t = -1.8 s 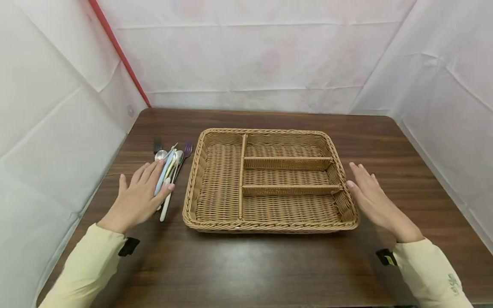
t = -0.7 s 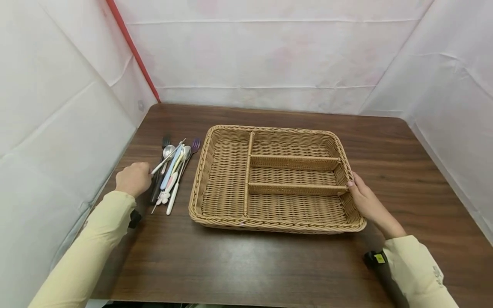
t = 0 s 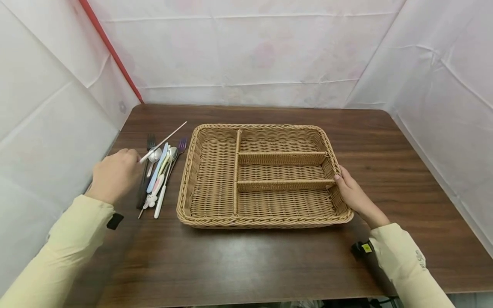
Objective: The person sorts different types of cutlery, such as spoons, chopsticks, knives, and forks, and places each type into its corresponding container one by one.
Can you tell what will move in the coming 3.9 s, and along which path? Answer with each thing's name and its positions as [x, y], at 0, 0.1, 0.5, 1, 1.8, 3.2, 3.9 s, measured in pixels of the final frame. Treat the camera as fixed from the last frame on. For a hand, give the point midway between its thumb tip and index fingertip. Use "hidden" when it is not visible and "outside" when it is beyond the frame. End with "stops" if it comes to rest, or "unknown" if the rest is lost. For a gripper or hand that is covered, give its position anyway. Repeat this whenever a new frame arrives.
white-handled metal chopstick: [162, 143] [171, 138] [201, 132] [236, 136] [275, 151] [281, 173] [276, 173]
left hand: [128, 164] [136, 159] [164, 148] [195, 149] [236, 157] [257, 175] [248, 165]

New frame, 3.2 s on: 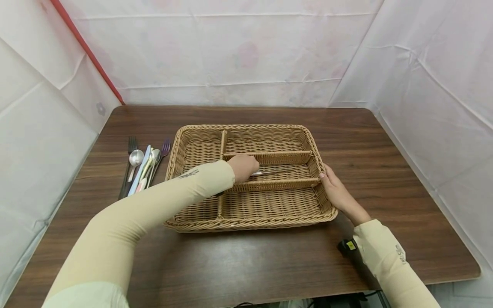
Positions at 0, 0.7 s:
left hand: [243, 176] [234, 165]

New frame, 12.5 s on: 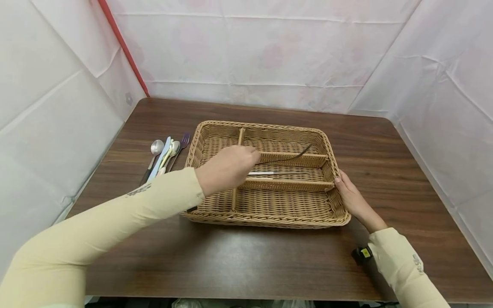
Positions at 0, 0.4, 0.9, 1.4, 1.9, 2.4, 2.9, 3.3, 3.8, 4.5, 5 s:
black fork: [270, 162] [281, 180] [282, 193] [279, 196] [278, 201] stops
left hand: [244, 163] [267, 182] [267, 193] [265, 198] [264, 199] [265, 197] [238, 163] [182, 137] [143, 151] [135, 163] [132, 165]

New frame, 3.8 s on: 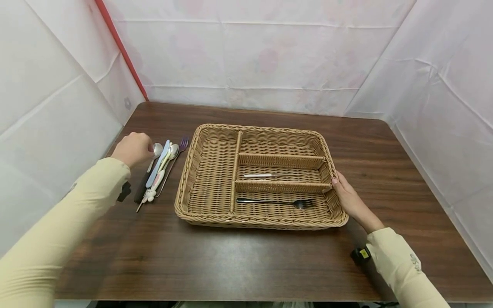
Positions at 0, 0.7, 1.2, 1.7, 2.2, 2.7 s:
dark-handled silver spoon: [148, 172] [145, 171] [141, 171] [133, 165] [150, 143] [177, 133]
left hand: [144, 155] [136, 167] [132, 169] [126, 162] [145, 139] [175, 130]

